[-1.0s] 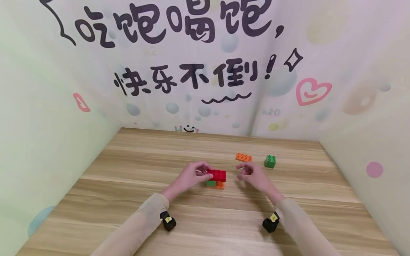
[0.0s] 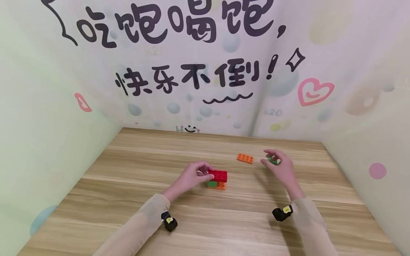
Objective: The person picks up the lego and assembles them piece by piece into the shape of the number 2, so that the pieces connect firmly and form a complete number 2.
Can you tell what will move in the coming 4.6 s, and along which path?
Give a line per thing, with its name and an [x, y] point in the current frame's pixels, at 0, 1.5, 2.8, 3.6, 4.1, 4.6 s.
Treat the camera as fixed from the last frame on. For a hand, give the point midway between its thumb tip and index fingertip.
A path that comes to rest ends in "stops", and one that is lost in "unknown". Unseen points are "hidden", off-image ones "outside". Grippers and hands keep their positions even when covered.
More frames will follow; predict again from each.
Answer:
green square lego brick: [272, 161] [271, 163] [269, 153] [261, 144] [253, 141] [245, 142]
right hand: [262, 155] [271, 161] [269, 151] [261, 142] [253, 140] [245, 140]

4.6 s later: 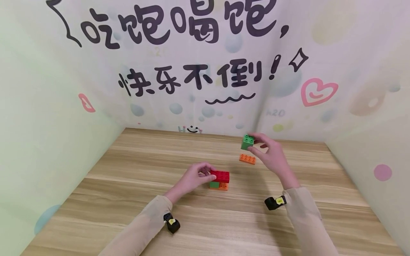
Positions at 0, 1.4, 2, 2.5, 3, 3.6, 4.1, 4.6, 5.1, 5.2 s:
green square lego brick: [248, 142] [232, 155] [229, 161] [227, 165] [226, 169] stops
right hand: [247, 140] [231, 154] [228, 160] [226, 165] stops

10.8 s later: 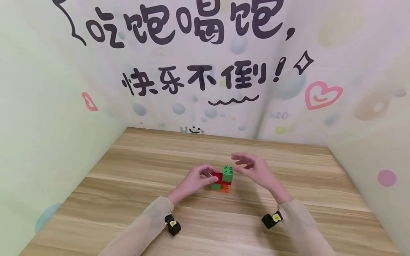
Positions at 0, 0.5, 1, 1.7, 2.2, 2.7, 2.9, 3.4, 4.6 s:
flat orange lego plate: [251, 160] [251, 160] [251, 160] [251, 160] [251, 160] [249, 161] [249, 161] [249, 161] [240, 146]
right hand: [231, 162] [240, 153] [245, 150] [248, 154] [249, 159] [249, 161] [250, 162] [250, 162] [242, 147]

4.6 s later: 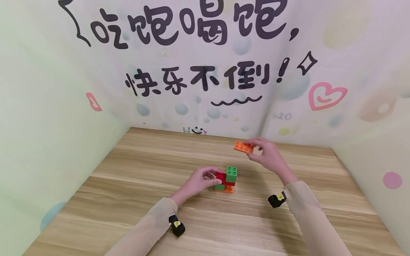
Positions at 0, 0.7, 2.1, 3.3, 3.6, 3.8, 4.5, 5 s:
flat orange lego plate: [243, 147] [235, 145] [229, 158] [228, 167] stops
right hand: [244, 148] [235, 146] [230, 159] [228, 169] stops

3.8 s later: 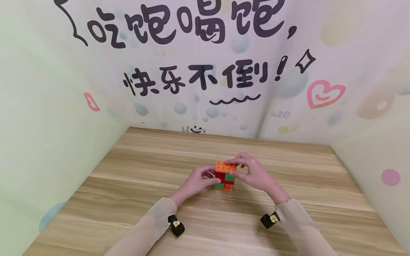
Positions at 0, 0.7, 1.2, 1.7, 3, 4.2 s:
green square lego brick: [230, 177] [230, 177] [230, 177] [230, 177] [230, 177] [231, 167]
flat orange lego plate: [226, 167] [226, 168] [226, 168] [226, 168] [226, 168] [227, 158]

